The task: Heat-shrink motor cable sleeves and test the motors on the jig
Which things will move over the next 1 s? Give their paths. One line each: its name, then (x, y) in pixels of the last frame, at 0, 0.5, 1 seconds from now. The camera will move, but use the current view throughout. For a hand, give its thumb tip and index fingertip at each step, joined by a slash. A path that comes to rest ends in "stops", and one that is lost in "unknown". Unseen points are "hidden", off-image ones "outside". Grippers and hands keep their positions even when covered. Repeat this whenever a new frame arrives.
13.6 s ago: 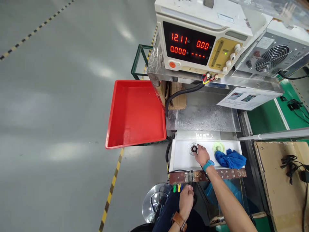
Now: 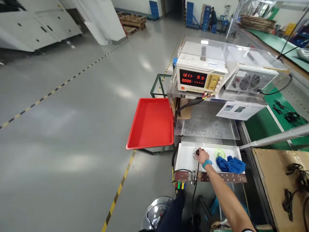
right hand: (195, 155)/(199, 151) (192, 160)/(197, 163) (190, 190)/(191, 196)

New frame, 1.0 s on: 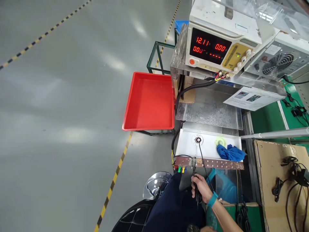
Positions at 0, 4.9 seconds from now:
left hand: outside/(220, 231) outside
right hand: (191, 175)/(192, 180) outside

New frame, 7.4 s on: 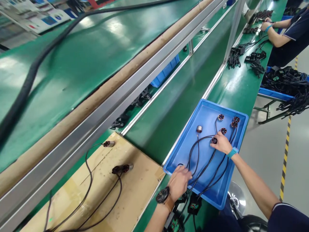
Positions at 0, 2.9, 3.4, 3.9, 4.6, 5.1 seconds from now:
small motor with black cable: (214, 140) hidden outside outside outside outside
left hand: (191, 175)/(190, 182) (171, 224)/(170, 216) unknown

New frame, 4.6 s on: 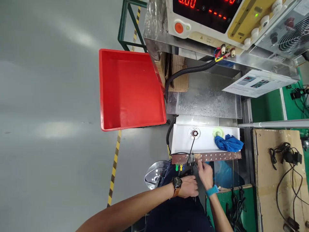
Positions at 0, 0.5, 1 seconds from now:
right hand: (199, 159)/(198, 167) (190, 171)/(189, 176) (190, 165)/(191, 174)

